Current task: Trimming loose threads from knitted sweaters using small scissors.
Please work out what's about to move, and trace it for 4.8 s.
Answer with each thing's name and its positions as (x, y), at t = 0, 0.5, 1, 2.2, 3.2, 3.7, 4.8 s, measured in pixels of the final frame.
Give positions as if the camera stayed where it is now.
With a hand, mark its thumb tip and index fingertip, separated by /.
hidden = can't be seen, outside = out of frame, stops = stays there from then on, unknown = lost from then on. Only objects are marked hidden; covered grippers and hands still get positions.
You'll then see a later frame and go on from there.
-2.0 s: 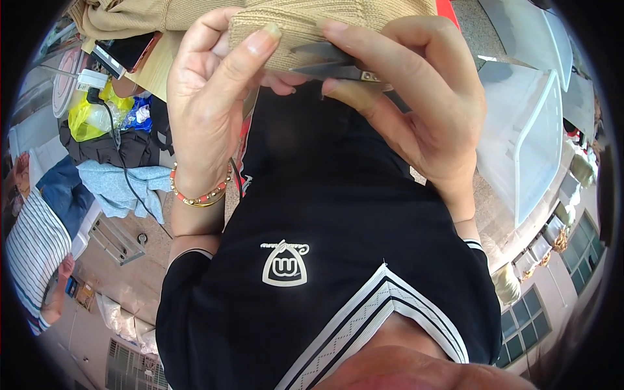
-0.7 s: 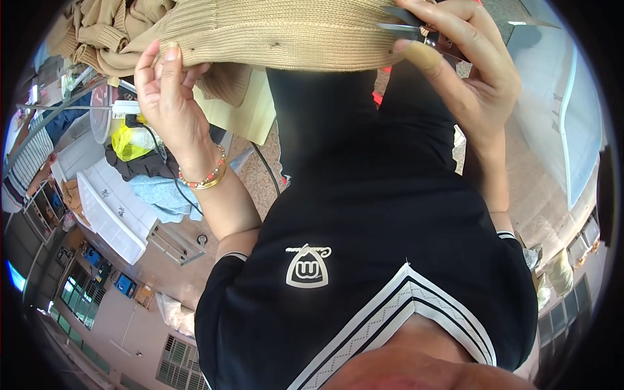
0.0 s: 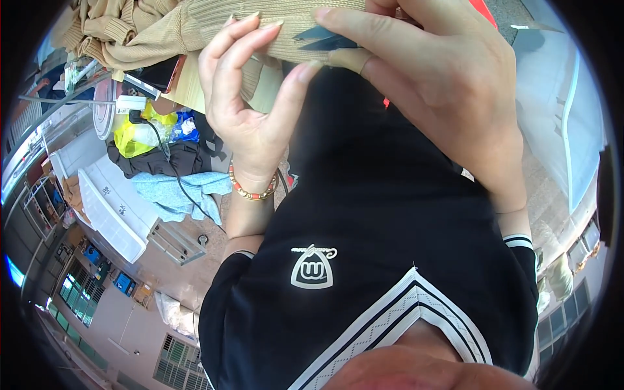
small metal thread snips: (339, 40) (331, 41) (320, 36) (484, 38) (444, 61) (427, 71) hidden
tan knitted cardigan: (278, 21) (281, 25) outside outside (352, 16) outside (539, 22)
left hand: (311, 66)/(275, 28) (318, 67)/(282, 29) (318, 70)/(288, 29) (241, 32)/outside (156, 56)/(156, 40) (124, 62)/(122, 49) (461, 17)/outside
right hand: (367, 45)/(352, 11) (365, 53)/(341, 21) (366, 57)/(336, 19) (460, 42)/(471, 5) (496, 75)/(506, 34) (405, 76)/(407, 57) unknown

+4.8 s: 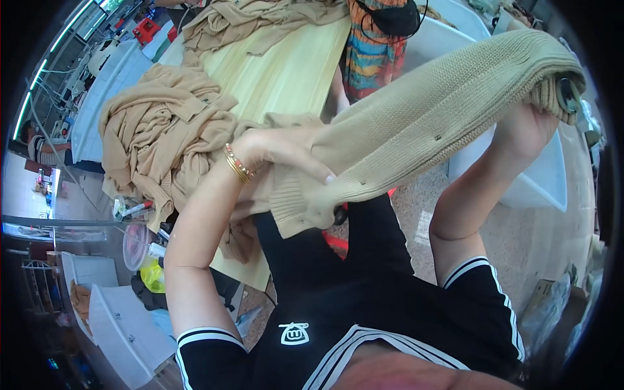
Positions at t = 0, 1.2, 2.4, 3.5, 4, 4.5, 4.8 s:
small metal thread snips: (567, 96) (458, 183) (447, 184) (420, 176) (411, 187) (375, 179) (347, 188)
tan knitted cardigan: (390, 136) (273, 48) (301, 61) hidden hidden hidden hidden
tan knitted cardigan: hidden hidden (175, 123) (251, 129) (260, 129) (258, 187) (254, 193)
left hand: (331, 186)/(350, 143) (245, 53)/(234, 24) (127, 106)/(129, 111) (232, 120)/(211, 113) (237, 111)/(233, 101) (245, 226)/(234, 202) (244, 223)/(238, 206)
right hand: (568, 87)/(556, 49) (447, 177)/(441, 170) (435, 181)/(429, 177) (406, 176)/(397, 174) (397, 187)/(387, 185) (353, 186)/(343, 181) (320, 200)/(309, 177)

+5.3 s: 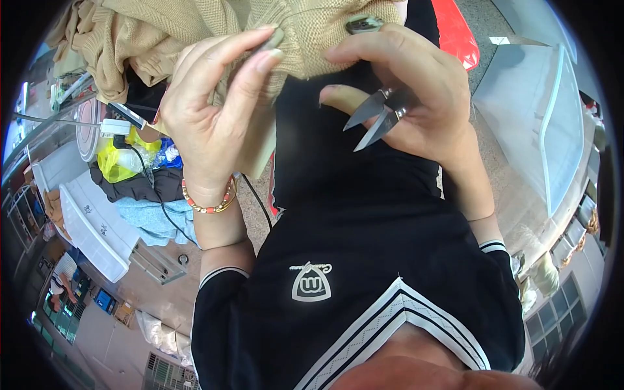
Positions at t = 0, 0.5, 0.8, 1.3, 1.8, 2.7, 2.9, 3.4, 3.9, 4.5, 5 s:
small metal thread snips: (390, 107) (390, 112) (397, 121) (422, 144) (421, 143) (399, 140) (399, 136) (404, 126) (398, 126) (406, 127) (402, 131)
tan knitted cardigan: (293, 29) (285, 36) (306, 45) (340, 74) (336, 82) (332, 95) (333, 92) (333, 85) (333, 85) (333, 89) (330, 90)
left hand: (264, 55)/(259, 31) (235, 48)/(241, 27) (290, 88)/(274, 59) (335, 110)/(327, 73) (311, 113)/(324, 91) (313, 132)/(301, 126) (314, 132)/(299, 106) (310, 115)/(311, 102) (318, 118)/(304, 113) (311, 119)/(308, 108) (304, 123)/(303, 109)
right hand: (332, 94)/(335, 54) (331, 89)/(343, 57) (347, 89)/(356, 69) (383, 124)/(385, 106) (375, 125)/(380, 105) (389, 169)/(382, 103) (390, 167)/(382, 110) (395, 153)/(393, 96) (389, 150)/(387, 95) (395, 151)/(398, 101) (393, 157)/(398, 104)

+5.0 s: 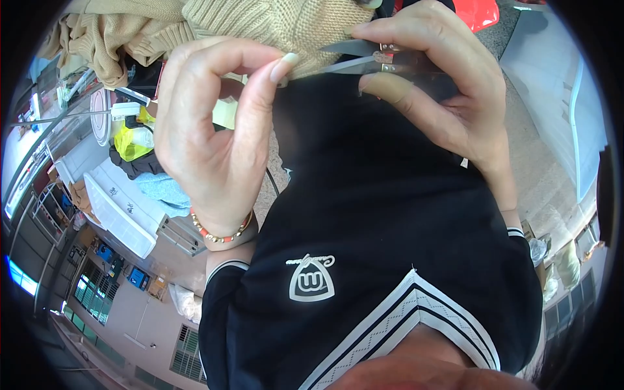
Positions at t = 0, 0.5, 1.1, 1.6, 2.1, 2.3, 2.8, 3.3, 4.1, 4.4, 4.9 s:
small metal thread snips: (382, 57) (347, 64) (332, 76) (311, 76) (341, 60) (434, 45) (437, 31) (425, 39) outside (565, 143) (421, 81)
tan knitted cardigan: (283, 24) (267, 47) (271, 53) (262, 45) (277, 7) outside outside hidden outside outside (297, 14)
left hand: (269, 65)/(261, 50) (274, 98)/(252, 95) (286, 116)/(265, 116) (262, 77)/(246, 77) (275, 99)/(201, 49) (292, 77)/(251, 51) (239, 74)/(208, 65) (367, 7)/outside outside outside (235, 22)/outside
right hand: (377, 90)/(370, 26) (362, 84)/(340, 34) (376, 92)/(362, 58) (418, 101)/(412, 70) (387, 81)/(369, 27) (424, 68)/(423, 3) (402, 41)/outside (402, 31)/outside (308, 5)/outside (445, 126)/(490, 57) (354, 85)/(320, 7)

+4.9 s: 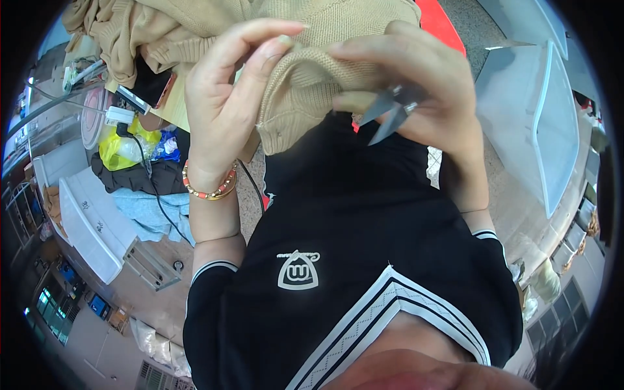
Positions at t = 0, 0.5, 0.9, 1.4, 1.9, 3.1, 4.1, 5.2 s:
small metal thread snips: (398, 102) (382, 116) (377, 123) (377, 118) (353, 46) (314, 60) (361, 66) (442, 69)
tan knitted cardigan: (317, 49) (303, 59) (309, 62) (310, 52) (304, 63) (303, 76) (288, 59) (239, 32)
left hand: (275, 43)/(294, 24) (253, 75)/(258, 50) (269, 81)/(257, 51) (276, 60)/(274, 51) (266, 39)/(260, 27) (251, 45)/(249, 33) (271, 62)/(256, 55) (180, 49)/(168, 50)
right hand: (348, 107)/(338, 45) (339, 101)/(324, 60) (341, 105)/(323, 73) (343, 110)/(326, 72) (354, 69)/(342, 24) (354, 71)/(330, 36) (316, 77)/(302, 30) (374, 45)/(380, 19)

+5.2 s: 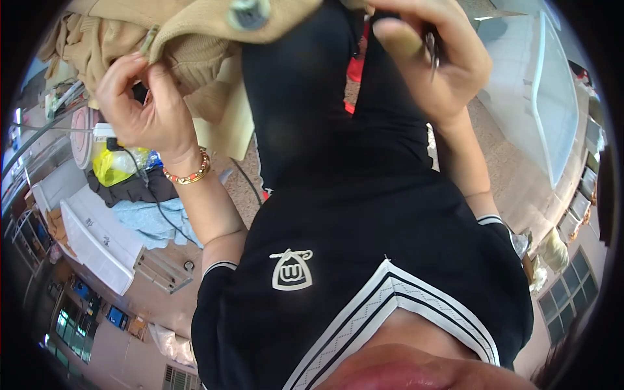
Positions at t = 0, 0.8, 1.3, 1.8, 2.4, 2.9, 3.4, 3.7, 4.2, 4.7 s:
small metal thread snips: (432, 47) hidden hidden hidden outside (321, 5) (329, 3) (320, 3) (326, 2) outside
tan knitted cardigan: (210, 34) outside outside (333, 24) (286, 44) (264, 55) (272, 55) (267, 57) (269, 60) (264, 62)
left hand: (151, 64)/(139, 68) outside unknown
right hand: (354, 28)/outside outside outside unknown

